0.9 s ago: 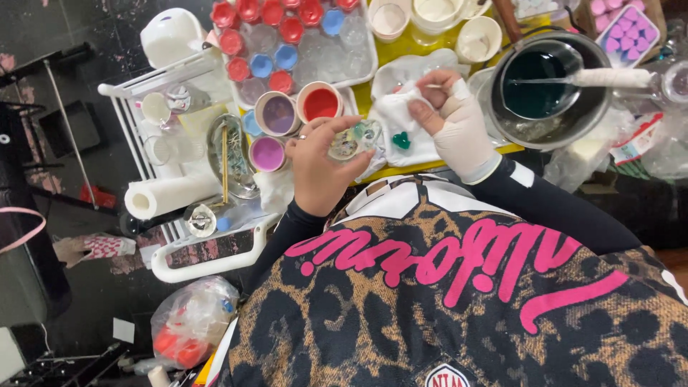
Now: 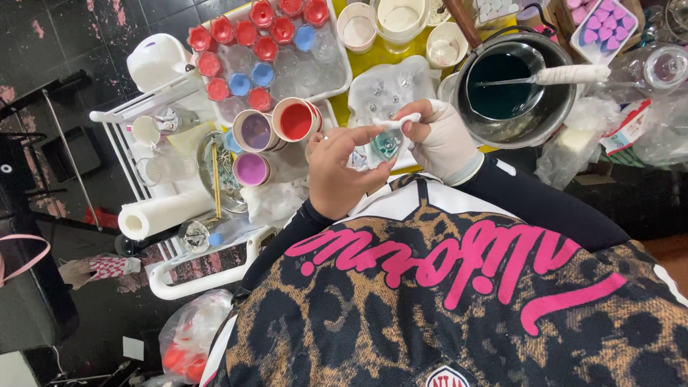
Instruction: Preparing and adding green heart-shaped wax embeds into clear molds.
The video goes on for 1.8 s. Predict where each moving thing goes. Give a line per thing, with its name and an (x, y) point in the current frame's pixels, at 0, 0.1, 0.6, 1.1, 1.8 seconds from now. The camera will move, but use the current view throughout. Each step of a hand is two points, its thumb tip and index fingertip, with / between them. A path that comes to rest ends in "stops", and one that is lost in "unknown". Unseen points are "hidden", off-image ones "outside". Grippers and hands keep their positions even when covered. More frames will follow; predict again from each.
white paper towel: (400, 127) (399, 129) (397, 125) (392, 141) (397, 132)
left hand: (387, 163)/(378, 135) (389, 164)/(379, 134) (377, 159)/(358, 132) (378, 161)/(361, 134) (386, 159)/(366, 134)
right hand: (406, 124)/(403, 117) (403, 118)/(398, 113) (410, 115)/(394, 97) (403, 161)/(393, 140) (405, 149)/(389, 123)

